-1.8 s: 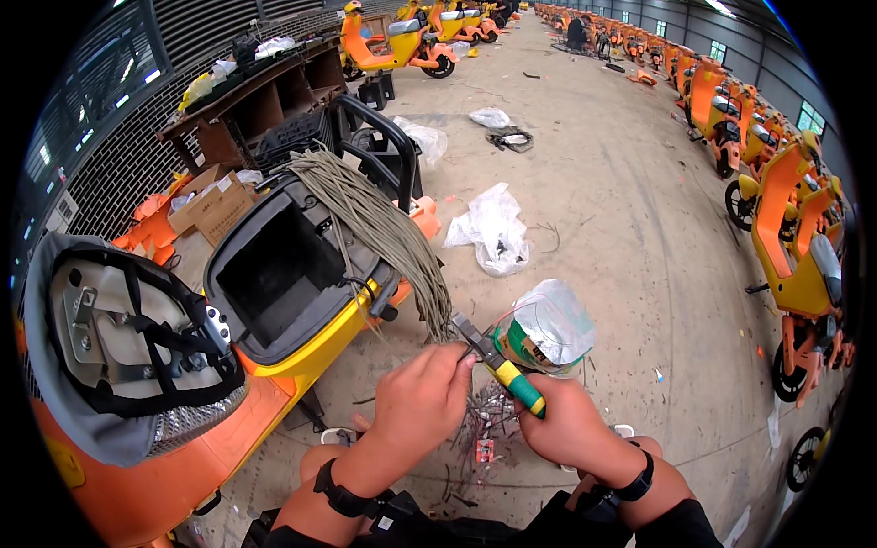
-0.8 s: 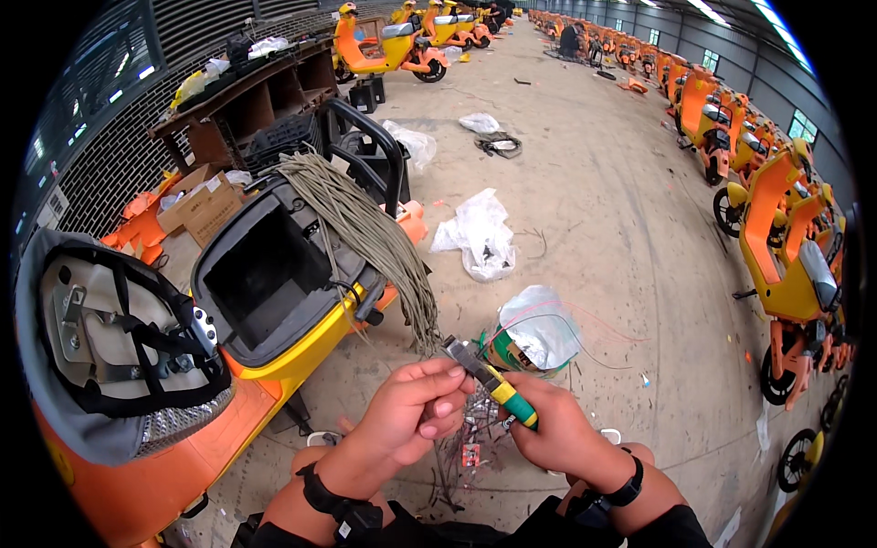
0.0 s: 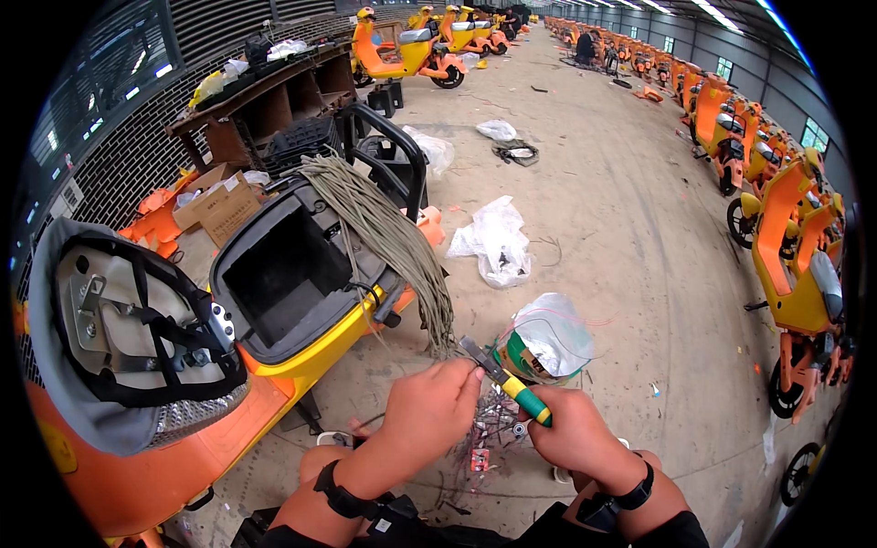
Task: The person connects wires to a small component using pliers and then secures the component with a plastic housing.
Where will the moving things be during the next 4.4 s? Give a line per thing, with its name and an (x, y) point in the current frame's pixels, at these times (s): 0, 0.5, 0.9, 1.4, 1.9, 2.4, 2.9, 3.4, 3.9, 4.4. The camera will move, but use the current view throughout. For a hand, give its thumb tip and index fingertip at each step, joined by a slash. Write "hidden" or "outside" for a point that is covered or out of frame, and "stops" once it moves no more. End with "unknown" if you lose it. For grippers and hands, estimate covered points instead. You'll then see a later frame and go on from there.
left hand: (478, 375)/(471, 373) (466, 381)/(477, 398) (478, 370)/(468, 364) (477, 369)/(489, 384) (479, 369)/(470, 366) (474, 368)/(488, 383) (474, 364)/(466, 362) (473, 373)/(487, 385) (471, 365)/(464, 356) (461, 358)/(477, 380)
right hand: (538, 421)/(526, 414) (520, 417)/(510, 403) (522, 418)/(522, 410) (529, 419)/(521, 408) (525, 416)/(527, 409) (537, 407)/(526, 388) (528, 413)/(529, 404) (529, 415)/(523, 394) (522, 416)/(520, 409) (520, 427)/(510, 419)

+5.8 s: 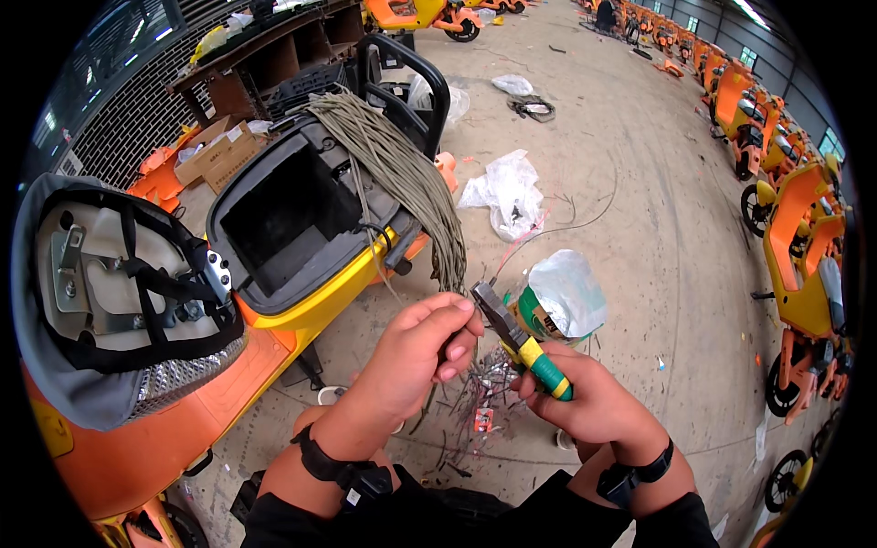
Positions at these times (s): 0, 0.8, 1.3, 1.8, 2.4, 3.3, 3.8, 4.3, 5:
green and yellow handled pliers: (528, 349) (529, 357) (525, 360) (520, 343) (523, 348) (527, 323) (526, 346) (520, 345) (501, 332)
black cable with thin red and black wires: (469, 307) (466, 317) (465, 320) (463, 300) (465, 306) (467, 290) (473, 300) (465, 298) (458, 291)
left hand: (467, 301)/(476, 330) (505, 355)/(449, 343) (497, 347)/(444, 351) (511, 332)/(448, 329) (505, 338)/(445, 334) (512, 319)/(453, 326) (508, 337)/(470, 332) (502, 332)/(443, 335) (489, 325)/(454, 323)
right hand: (536, 403)/(525, 392) (533, 413)/(523, 403) (522, 422)/(512, 412) (512, 416)/(506, 404) (526, 414)/(514, 405) (515, 393)/(510, 388) (541, 400)/(536, 394) (528, 412)/(519, 411) (516, 382)/(516, 375)

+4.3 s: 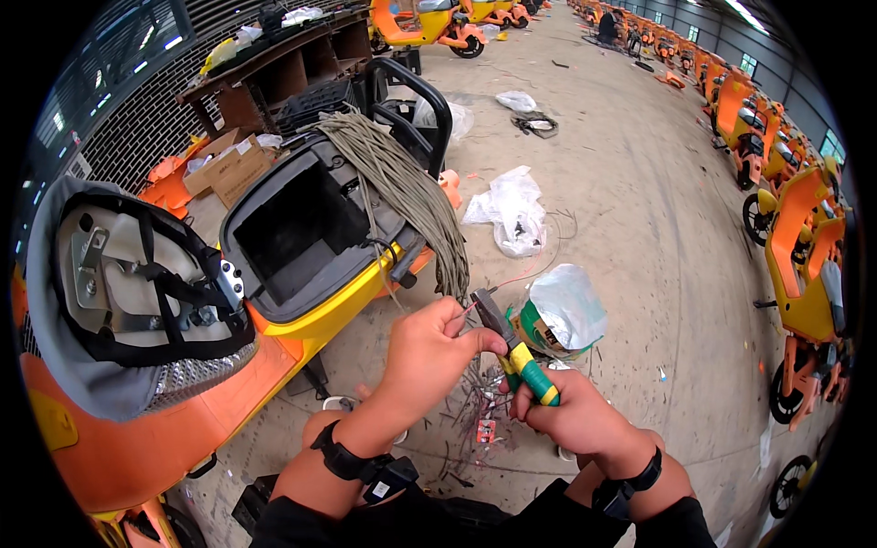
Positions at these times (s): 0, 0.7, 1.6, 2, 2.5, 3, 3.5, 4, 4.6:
green and yellow handled pliers: (518, 353) (501, 341) (498, 356) (508, 345) (507, 356) (505, 326) (516, 319) (522, 357) (514, 373)
black cable with thin red and black wires: (466, 308) (461, 302) (445, 313) (464, 306) (455, 313) (451, 293) (465, 283) (444, 340) (471, 365)
left hand: (501, 340)/(445, 342) (490, 335)/(456, 332) (475, 336)/(428, 343) (493, 329)/(447, 337) (491, 338)/(445, 343) (485, 304)/(441, 325) (478, 289)/(445, 310) (471, 357)/(434, 365) (512, 373)/(507, 387)
right hand: (525, 417)/(517, 415) (515, 389)/(515, 382) (507, 410)/(497, 398) (502, 401)/(495, 391) (527, 410)/(515, 395) (522, 384)/(506, 374) (519, 386)/(503, 372) (524, 416)/(522, 405) (518, 414)/(504, 386)

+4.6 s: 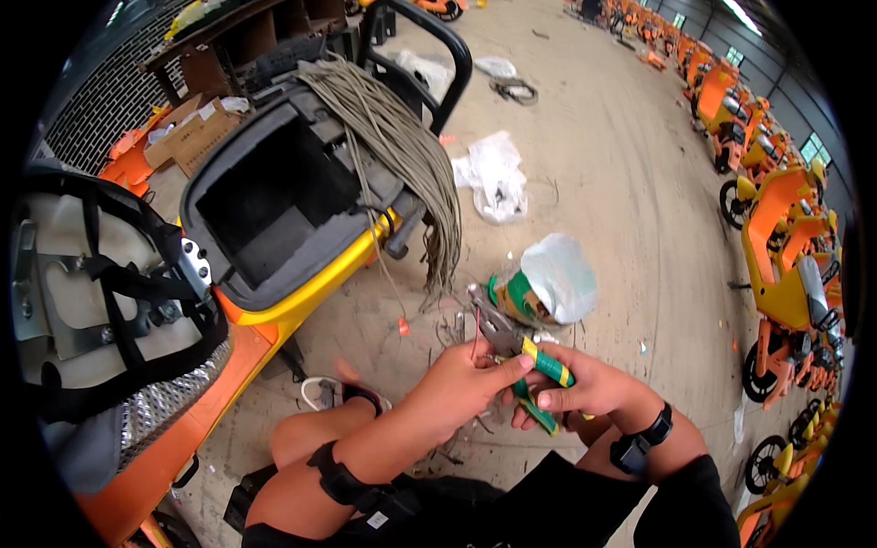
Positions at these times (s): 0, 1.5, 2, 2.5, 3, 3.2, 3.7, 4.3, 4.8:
green and yellow handled pliers: (523, 356) (514, 284) (517, 289) (519, 300) (553, 308) (538, 331) (538, 365) (523, 368) (537, 376)
black cable with thin red and black wires: (476, 349) (487, 302) (490, 309) (493, 336) (518, 363) (462, 304) (474, 310) (487, 297) (478, 297)
left hand: (524, 357)/(515, 371) (482, 289)/(494, 297) (498, 302)/(505, 303) (504, 329)/(512, 332) (512, 368)/(523, 372) (449, 298)/(467, 303) (474, 300)/(473, 311) (488, 292)/(489, 310) (470, 288)/(474, 309)
right hand: (533, 402)/(510, 370) (507, 299)/(530, 278) (502, 304)/(532, 285) (514, 311)/(537, 293) (549, 326)/(570, 308) (522, 341)/(549, 328) (522, 340)/(519, 363) (534, 349)/(512, 380) (563, 357)/(515, 391)

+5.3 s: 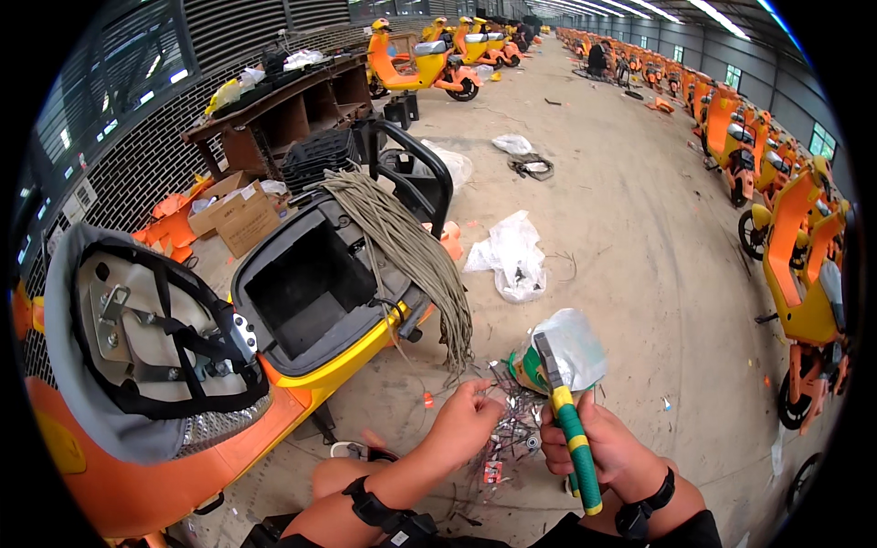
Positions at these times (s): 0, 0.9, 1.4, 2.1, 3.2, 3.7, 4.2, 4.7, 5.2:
green and yellow handled pliers: (563, 404) (556, 397) (542, 413) (578, 388) (557, 389) (544, 373) (556, 380) (543, 402) (537, 408)
black cable with thin red and black wires: (493, 388) (504, 384) (503, 392) (519, 400) (502, 382) (516, 390) (495, 395) (510, 382) (509, 393)
left hand: (500, 400)/(489, 386) (500, 387)/(508, 390) (501, 394)/(512, 404) (516, 411)/(517, 425) (517, 392)/(523, 399) (524, 407)/(521, 396) (513, 398)/(514, 387) (510, 391)/(511, 400) (508, 401)/(507, 410)
right hand: (588, 386)/(542, 422) (544, 408)/(531, 408) (519, 438)/(506, 391) (556, 412)/(545, 360) (553, 396)/(543, 396) (542, 414)/(533, 392) (547, 399)/(541, 396) (524, 439)/(519, 406) (525, 437)/(533, 418)

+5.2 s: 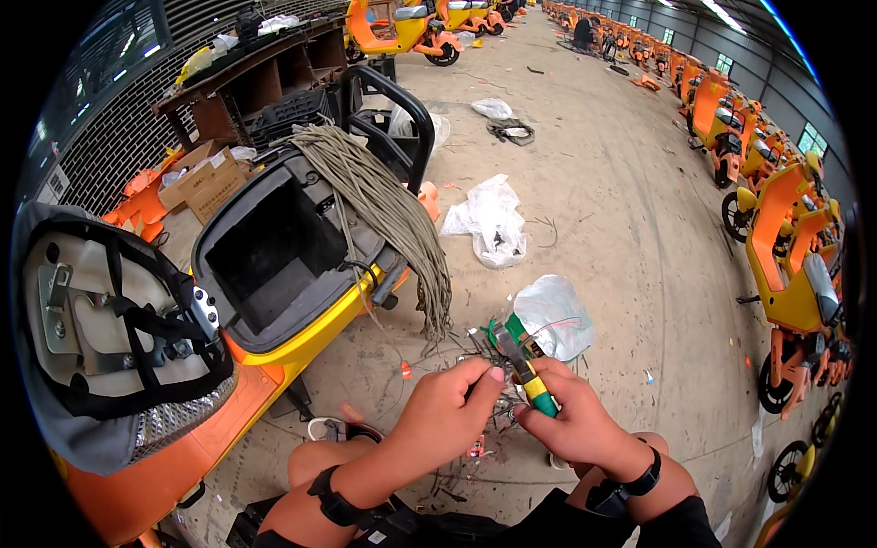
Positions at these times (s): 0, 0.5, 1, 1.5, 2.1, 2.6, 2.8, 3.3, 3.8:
green and yellow handled pliers: (529, 384) (524, 387) (521, 383) (500, 379) (437, 383) (498, 416) (519, 437) (490, 443) (491, 432)
black cable with thin red and black wires: (499, 367) (491, 364) (484, 358) (472, 363) (414, 381) (473, 414) (492, 433) (459, 432) (456, 416)
left hand: (498, 376)/(496, 386) (495, 372)/(495, 386) (497, 370)/(491, 374) (506, 369)/(488, 370) (461, 387)/(434, 383) (523, 424)/(486, 415) (537, 454)/(510, 442) (496, 458)/(470, 449) (462, 428)/(454, 424)
right hand: (517, 415)/(524, 394) (515, 416)/(527, 401) (509, 414)/(523, 405) (492, 403)/(508, 400) (440, 415)/(454, 413) (486, 445)/(498, 430) (509, 462)/(525, 451) (477, 484)/(483, 475) (483, 465)/(491, 472)

